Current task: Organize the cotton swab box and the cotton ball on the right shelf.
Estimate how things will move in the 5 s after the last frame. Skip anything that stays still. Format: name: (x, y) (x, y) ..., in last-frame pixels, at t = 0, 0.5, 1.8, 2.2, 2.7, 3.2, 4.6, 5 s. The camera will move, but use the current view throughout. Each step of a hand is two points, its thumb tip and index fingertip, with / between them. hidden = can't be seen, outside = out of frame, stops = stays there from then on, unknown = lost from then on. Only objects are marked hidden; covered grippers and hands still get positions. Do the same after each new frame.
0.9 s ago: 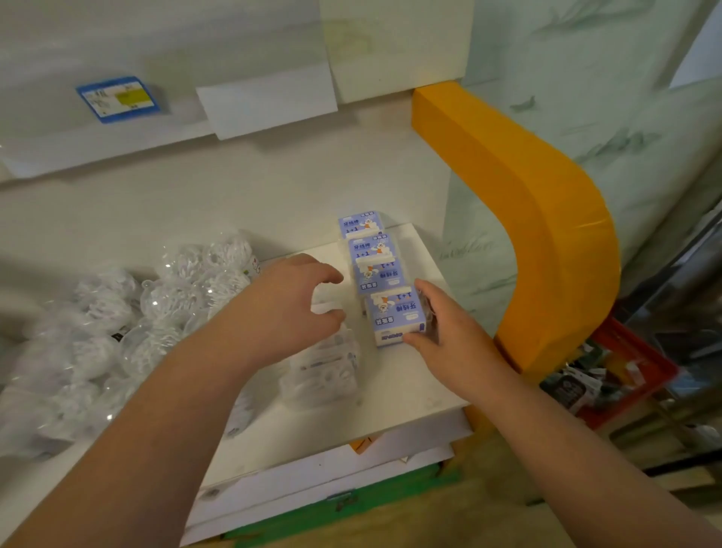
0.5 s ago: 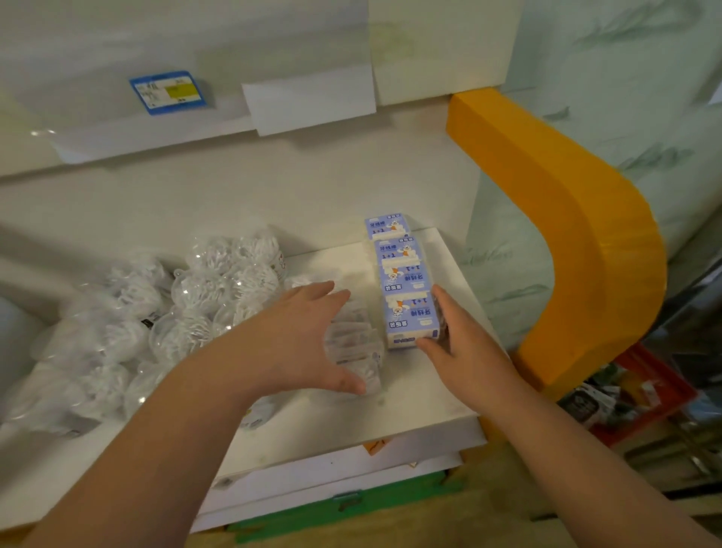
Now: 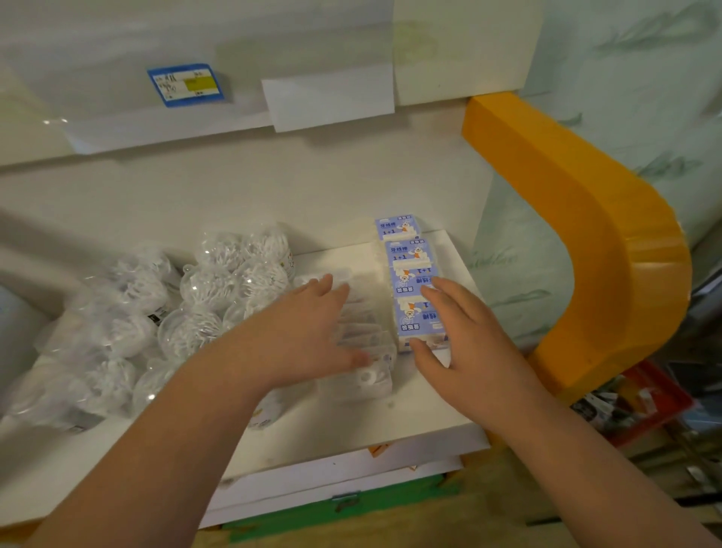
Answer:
clear plastic swab box with label: (357, 383) (357, 383) (359, 405) (375, 345) (356, 330) (375, 383) (354, 360) (364, 329)
row of clear plastic swab boxes: (359, 328) (350, 320) (350, 334) (347, 337) (338, 346) (338, 346) (338, 299) (350, 274)
left hand: (373, 359)/(350, 278) (324, 292)/(338, 281) (358, 328)/(359, 272) (364, 311)/(376, 309) (358, 346)/(351, 314) (374, 405)/(372, 366) (344, 374)/(361, 263) (357, 333)/(364, 238)
right hand: (412, 340)/(421, 289) (356, 415)/(361, 354) (374, 421)/(367, 401) (387, 357)/(387, 350) (370, 352)/(375, 304) (395, 385)/(380, 351) (359, 372)/(373, 323) (418, 268)/(428, 254)

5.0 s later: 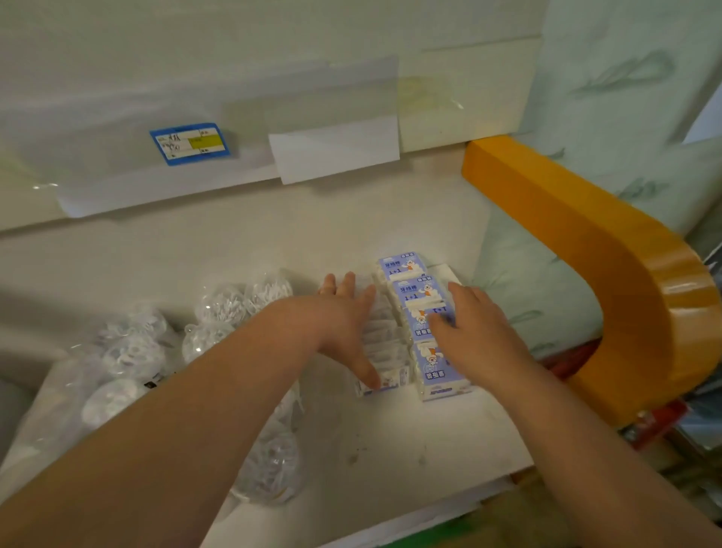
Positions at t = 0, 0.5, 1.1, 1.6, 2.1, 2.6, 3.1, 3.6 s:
clear plastic swab box with label: (382, 379) (385, 363) (390, 360) (391, 357) (391, 357) (387, 364) (392, 373) (400, 366)
row of clear plastic swab boxes: (376, 330) (373, 308) (374, 306) (374, 305) (372, 303) (376, 310) (376, 324) (373, 317)
left hand: (377, 385)/(373, 281) (381, 371)/(372, 272) (392, 361)/(369, 276) (392, 360)/(370, 290) (395, 367)/(370, 287) (393, 351)/(352, 273) (378, 362)/(352, 313) (406, 380)/(389, 353)
right hand: (434, 311)/(441, 294) (414, 278)/(422, 258) (418, 344)/(432, 303) (429, 392)/(442, 308) (430, 397)/(441, 307) (444, 359)/(447, 307) (426, 383)/(438, 336) (422, 366)/(432, 326)

